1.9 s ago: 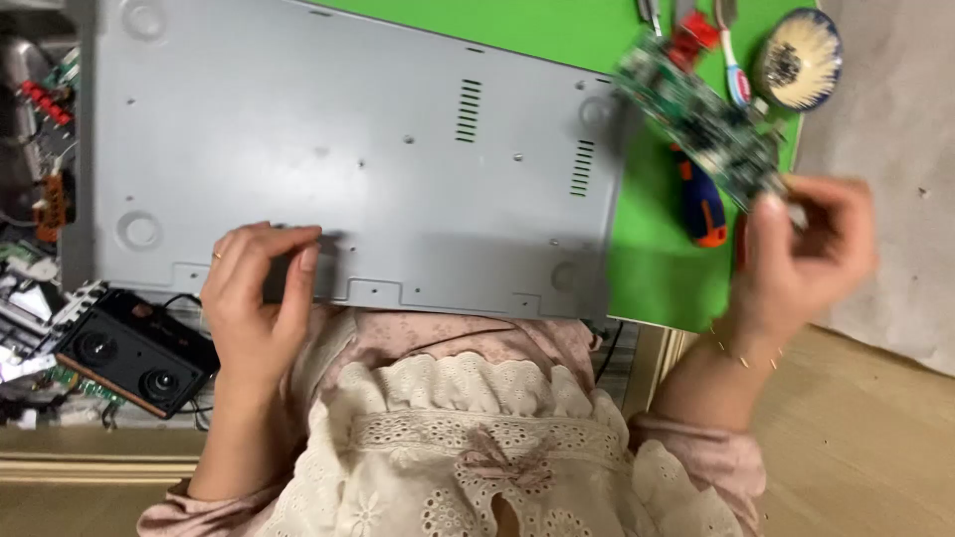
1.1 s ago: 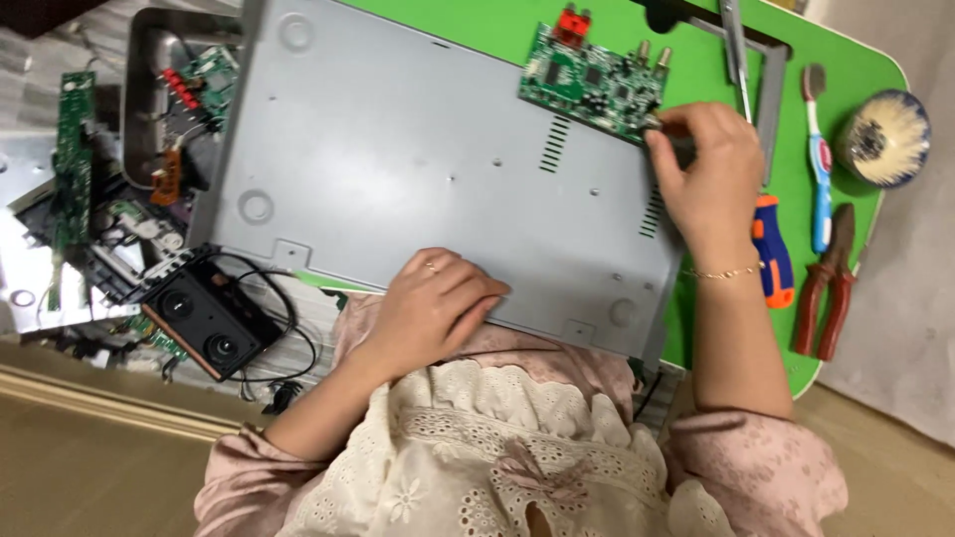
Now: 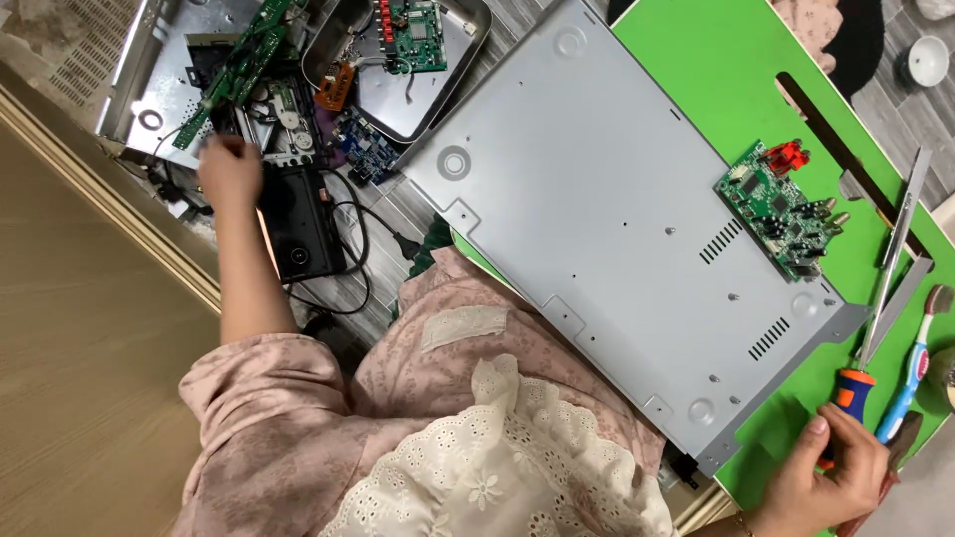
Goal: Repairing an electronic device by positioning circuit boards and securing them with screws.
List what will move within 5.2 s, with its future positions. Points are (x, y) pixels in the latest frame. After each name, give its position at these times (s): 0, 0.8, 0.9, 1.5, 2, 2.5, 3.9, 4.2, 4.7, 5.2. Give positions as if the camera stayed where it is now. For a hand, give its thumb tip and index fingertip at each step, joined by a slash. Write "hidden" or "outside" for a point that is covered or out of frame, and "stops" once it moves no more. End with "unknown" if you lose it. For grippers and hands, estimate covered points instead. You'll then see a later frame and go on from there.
small blue circuit board: (366, 146) (366, 146) (366, 146) (419, 193) (413, 209) (413, 209) hidden hidden hidden hidden
long tan power supply board with cord: hidden hidden hidden hidden hidden (236, 206) (492, 135) (623, 312) (694, 396) (689, 389)
black and yellow wired push switch: hidden hidden hidden hidden hidden hidden hidden (722, 437) (731, 508) (771, 466)
left hand: (249, 146)/(239, 148) (309, 151)/(298, 133) (357, 165)/(338, 137) (423, 207)/(411, 185) (249, 161)/(230, 143) (255, 210)/(237, 228) (386, 54)/(392, 85) (611, 251)/(612, 293) (671, 366)/(679, 366) (657, 351)/(665, 353)
right hand: (822, 413)/(827, 413) (784, 405)/(791, 398) (783, 405)/(791, 400) (784, 404)/(793, 394) (781, 404)/(792, 392) (781, 406)/(790, 397) (781, 427)/(798, 415) (828, 457)/(846, 425) (794, 401)/(793, 332) (724, 368)/(719, 359)

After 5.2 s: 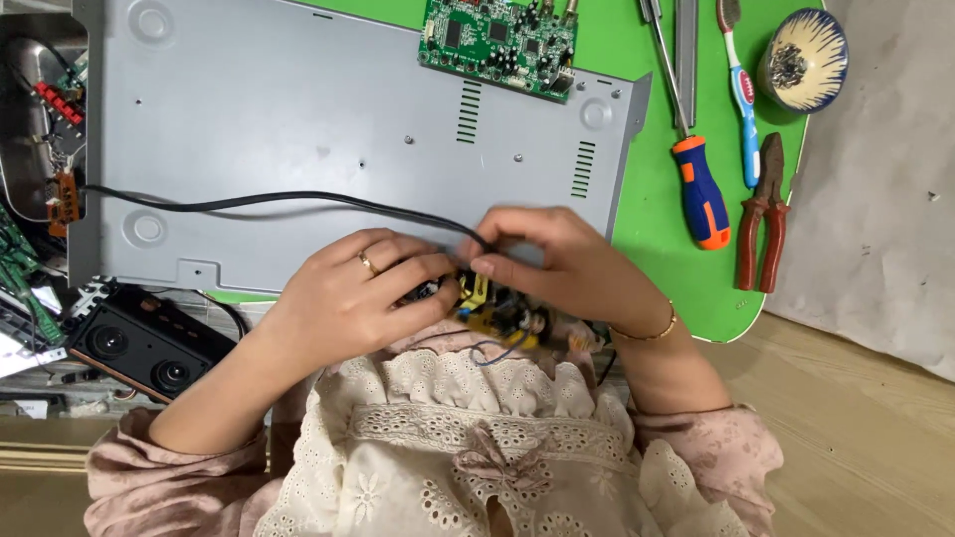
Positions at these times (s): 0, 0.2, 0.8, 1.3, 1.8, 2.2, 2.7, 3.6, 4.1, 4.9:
long tan power supply board with cord: (477, 301) (439, 241) (439, 243) (475, 188) (524, 137) (503, 141) (483, 155) (387, 216) (355, 214) (330, 195)
black and yellow wired push switch: (555, 325) (556, 301) (561, 229) (597, 228) (612, 189) (586, 205) (526, 245) (404, 328) (383, 328) hidden
left hand: (441, 286)/(443, 285) (402, 254)/(408, 239) (380, 254)/(387, 235) (419, 220)/(362, 146) (519, 325)/(539, 321) (547, 363)/(565, 371) (545, 347)/(527, 297) (400, 249)/(448, 182) (362, 245)/(384, 156) (343, 230)/(379, 142)
right hand: (481, 266)/(475, 260) (460, 305)/(454, 281) (576, 296)/(589, 225) (592, 231)/(550, 211) (615, 210)/(563, 189) (584, 246)/(550, 207) (515, 299)/(551, 235) (517, 293)/(513, 291) (486, 310)/(470, 307) (525, 289)/(513, 272)

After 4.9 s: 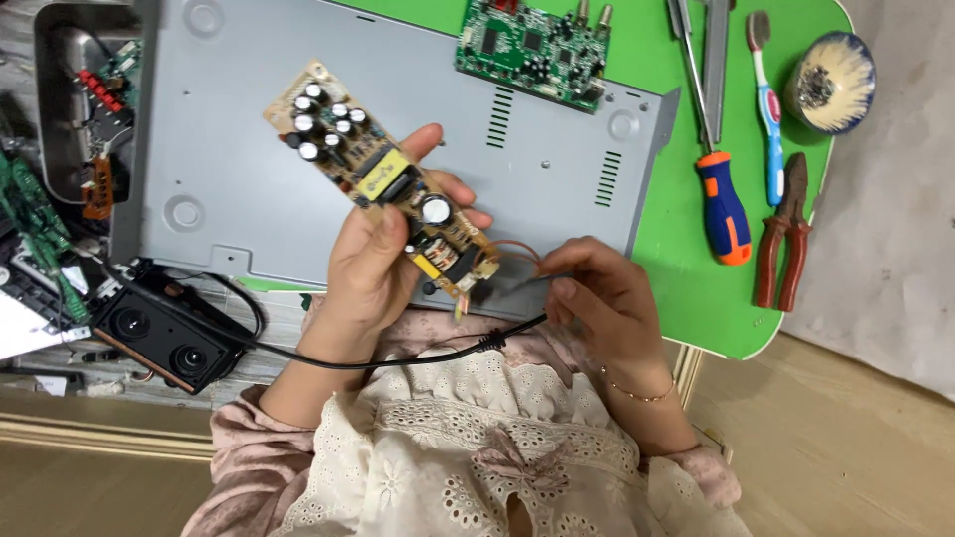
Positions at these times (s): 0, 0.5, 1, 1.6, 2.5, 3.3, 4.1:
long tan power supply board with cord: (382, 179) (392, 184) (408, 186) (404, 178) (401, 180) (424, 201) (440, 214)
left hand: (400, 211)/(434, 132) (392, 200)/(433, 135) (415, 202)/(451, 141) (428, 195)/(442, 145) (419, 190)/(446, 148) (468, 280)/(474, 159) (487, 295)/(491, 174)
right hand: (559, 287)/(548, 269) (535, 289)/(539, 259) (523, 279)/(520, 267) (549, 272)/(543, 271) (547, 274)/(547, 272) (533, 290)/(541, 250) (548, 295)/(557, 285)

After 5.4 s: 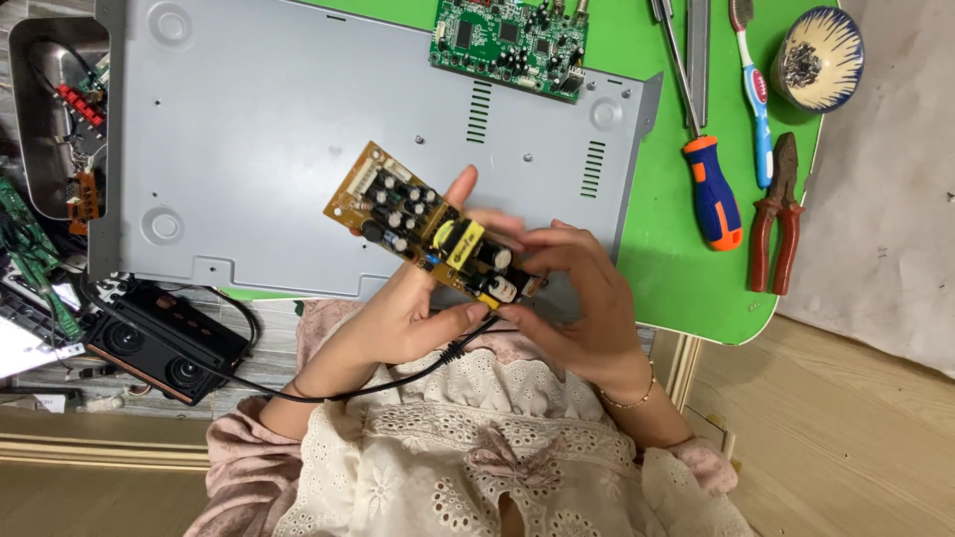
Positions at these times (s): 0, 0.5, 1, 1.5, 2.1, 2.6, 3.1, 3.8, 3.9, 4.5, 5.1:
long tan power supply board with cord: (436, 233) (499, 263) (636, 197) (605, 155) (599, 163) stops
left hand: (476, 312)/(471, 178) (489, 325)/(538, 260) (536, 321)/(567, 234) (575, 295)/(568, 220) (588, 301)/(550, 222) (582, 300)/(549, 222) (576, 315)/(574, 228) (561, 325)/(577, 288) (562, 323)/(579, 274) (574, 328)/(589, 273) (561, 309)/(575, 244)
right hand: (500, 314)/(527, 272) (550, 281)/(554, 208) (661, 195)/(741, 122) (646, 124)/(660, 66) (609, 173)/(608, 131) (612, 163)/(608, 131) (613, 163)/(602, 136) stops

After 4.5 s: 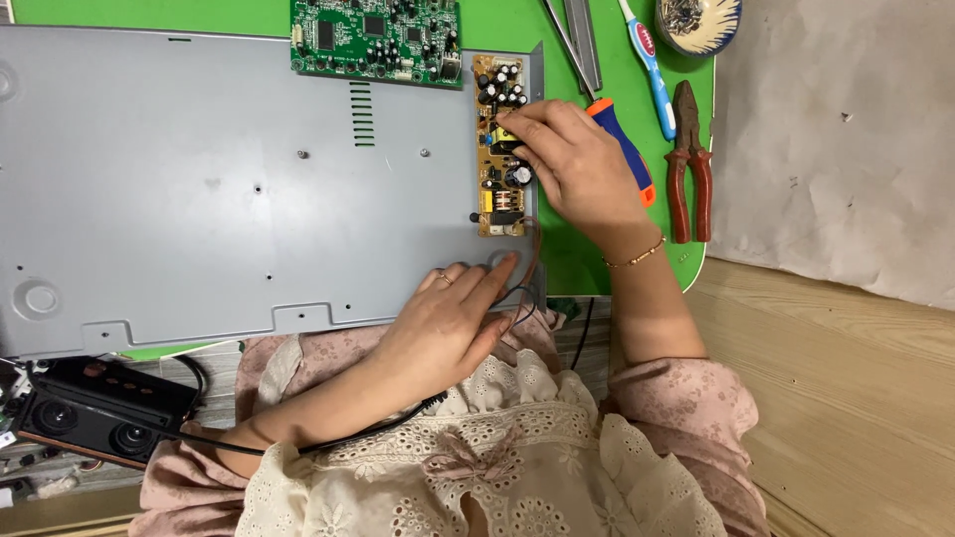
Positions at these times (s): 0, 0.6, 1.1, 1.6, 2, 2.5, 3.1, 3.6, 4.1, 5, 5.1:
left hand: (508, 321)/(514, 264) (495, 304)/(495, 237) (500, 298)/(502, 240) (505, 299)/(499, 221) (505, 298)/(495, 217) (500, 294)/(492, 218) (493, 284)/(493, 219) (459, 274)/(492, 228) (269, 415)/(311, 332) (131, 309)/(108, 168) (342, 311)/(364, 244)
right hand: (513, 147)/(502, 124) (511, 146)/(499, 125) (511, 147)/(504, 125) (516, 148)/(505, 129) (515, 147)/(503, 127) (550, 168)/(522, 143) (574, 224)/(554, 208) (518, 299)/(505, 283) (511, 295)/(525, 295) (507, 295)/(516, 288) (528, 284)/(532, 272)

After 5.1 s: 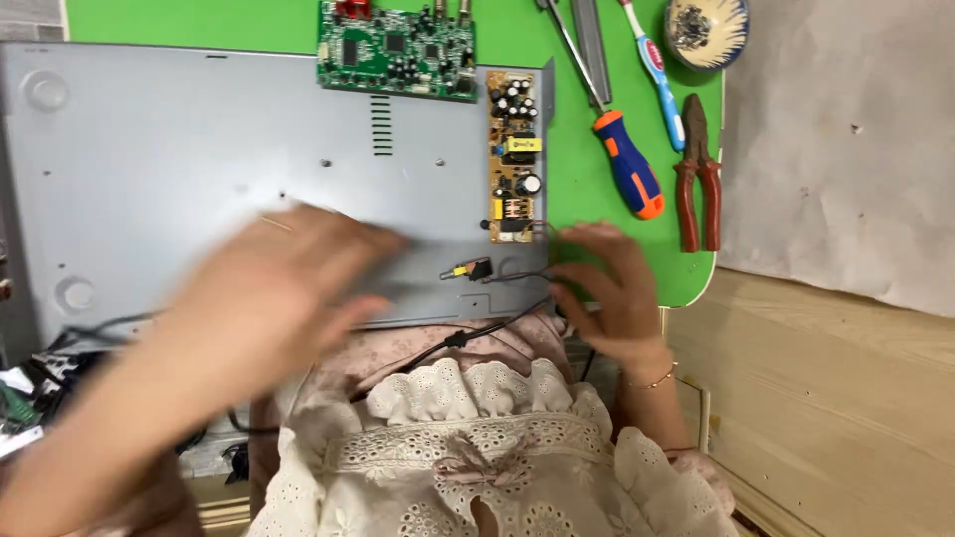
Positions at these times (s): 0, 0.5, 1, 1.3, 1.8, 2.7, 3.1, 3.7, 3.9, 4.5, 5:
black and yellow wired push switch: (472, 270) hidden hidden hidden (485, 284) (463, 270) (465, 267) (449, 251) (449, 254) (455, 257) (459, 262)
red-handled pliers: (697, 172) (697, 172) (676, 195) (683, 184) (782, 186) (774, 217) (756, 211) (739, 211) stops
left hand: (377, 298)/(401, 237) (487, 304)/(493, 265) (478, 315)/(481, 282) (475, 313)/(486, 281) (480, 300)/(478, 293) (443, 256)/(454, 250) (446, 277)/(451, 254) (433, 265)/(429, 248) (434, 266)/(432, 249) (435, 271)/(434, 231) (439, 272)/(439, 245)
right hand: (549, 286)/(554, 274) (651, 219)/(686, 190) (672, 225)/(686, 212) (672, 212)/(689, 219) (756, 214)/(754, 214) (731, 238)/(728, 215) (723, 244)/(715, 212) (709, 243)/(702, 216) (711, 243)/(701, 217) (704, 243)/(694, 218) (704, 239)/(695, 216)

